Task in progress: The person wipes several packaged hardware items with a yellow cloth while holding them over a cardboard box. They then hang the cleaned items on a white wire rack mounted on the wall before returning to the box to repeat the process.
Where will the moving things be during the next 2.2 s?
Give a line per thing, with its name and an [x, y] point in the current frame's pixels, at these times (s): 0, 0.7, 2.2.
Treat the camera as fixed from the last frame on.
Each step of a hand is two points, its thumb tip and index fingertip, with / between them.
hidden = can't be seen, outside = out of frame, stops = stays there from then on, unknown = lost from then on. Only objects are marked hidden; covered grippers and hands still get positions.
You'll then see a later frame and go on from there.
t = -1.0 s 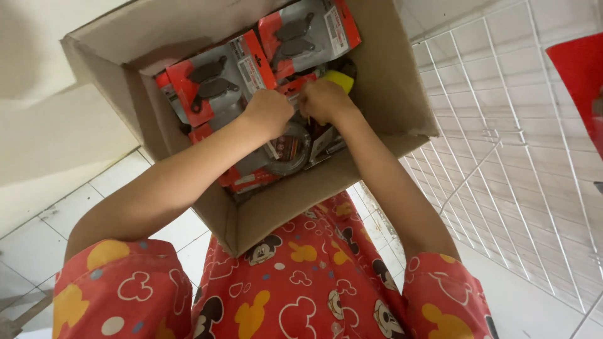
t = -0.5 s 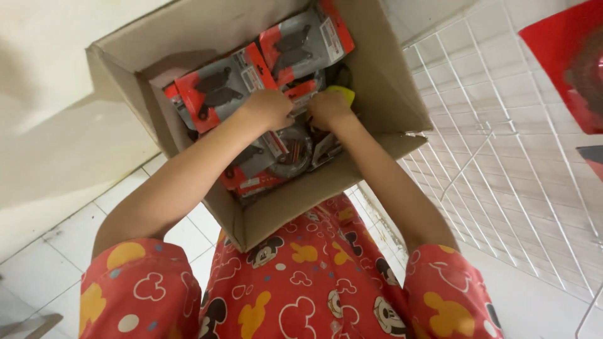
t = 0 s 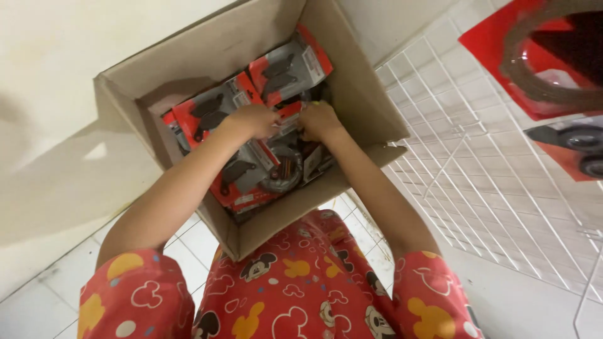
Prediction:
yellow cloth with black trim: [318, 99] [319, 103] [247, 130]
left hand: [277, 130]/[277, 126] [279, 126]/[279, 124] [264, 145]/[262, 126]
right hand: [308, 127]/[308, 121] [315, 129]/[313, 121] [275, 151]/[248, 110]

